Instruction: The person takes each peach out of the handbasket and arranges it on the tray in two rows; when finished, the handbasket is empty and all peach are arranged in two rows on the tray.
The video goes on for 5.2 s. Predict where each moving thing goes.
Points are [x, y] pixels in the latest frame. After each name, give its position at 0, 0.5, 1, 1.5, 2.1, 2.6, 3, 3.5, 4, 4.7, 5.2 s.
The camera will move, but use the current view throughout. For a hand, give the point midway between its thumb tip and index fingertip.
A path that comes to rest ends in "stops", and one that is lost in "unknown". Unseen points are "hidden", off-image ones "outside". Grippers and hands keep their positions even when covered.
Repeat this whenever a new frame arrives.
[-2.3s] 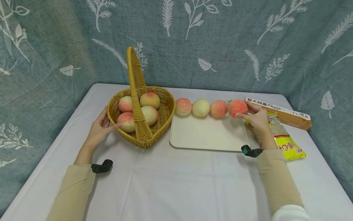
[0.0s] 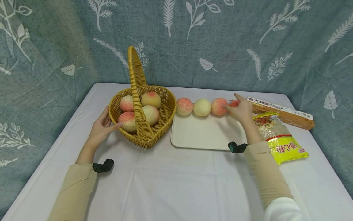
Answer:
pale cream peach: [150, 114] [150, 114] [150, 114] [150, 114] [147, 114] [147, 115] [147, 114] [149, 108] [157, 99] [177, 100] [188, 104]
right hand: [220, 99] [195, 97] [166, 96] [146, 104] [140, 113] [141, 115] [143, 117] [143, 107] [153, 98] [173, 99] [184, 104]

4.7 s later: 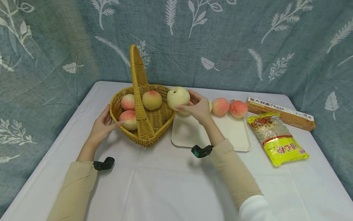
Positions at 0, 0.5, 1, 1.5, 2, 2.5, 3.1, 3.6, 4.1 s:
pale cream peach: [178, 99] [189, 103] [191, 110] [187, 117] [186, 120] [184, 120] [182, 122] stops
right hand: [174, 98] [185, 103] [187, 109] [183, 116] [179, 119] [179, 117] [178, 118] [177, 116] [169, 104]

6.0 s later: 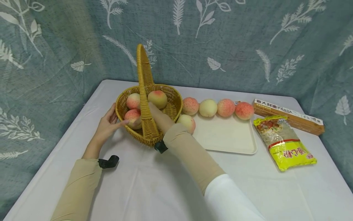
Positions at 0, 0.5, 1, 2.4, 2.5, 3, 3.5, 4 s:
pink and cream peach: [133, 119] [135, 119] [136, 119] [179, 98] [183, 98] [199, 102] [209, 106] [212, 112]

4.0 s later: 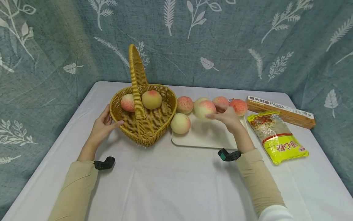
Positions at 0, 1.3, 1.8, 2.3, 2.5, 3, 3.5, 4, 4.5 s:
pink and cream peach: [206, 111] [202, 121] [202, 122] stops
right hand: [201, 109] [195, 118] [197, 121] [197, 123] [198, 123] [201, 111] [177, 97] [154, 91] [148, 91]

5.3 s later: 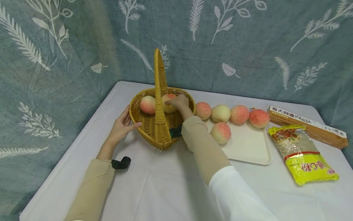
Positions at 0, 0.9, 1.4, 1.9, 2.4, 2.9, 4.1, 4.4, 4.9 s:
yellow peach with red blush: [170, 103] [170, 105] [170, 96] [178, 95] [191, 104] [215, 110] [248, 128] [245, 131] [244, 132]
right hand: [163, 100] [163, 102] [164, 94] [173, 92] [188, 101] [211, 107] [243, 124] [240, 127] [238, 128]

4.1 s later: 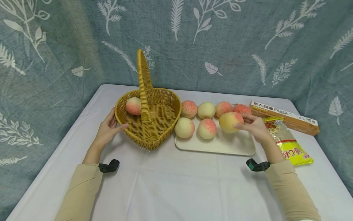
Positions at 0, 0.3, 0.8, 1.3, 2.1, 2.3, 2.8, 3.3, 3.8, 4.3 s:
yellow peach with red blush: [231, 122] [229, 125] [228, 126] stops
right hand: [227, 120] [224, 122] [223, 123] [220, 123] [219, 110] [210, 106] [177, 100] [154, 98] [145, 97] [143, 92]

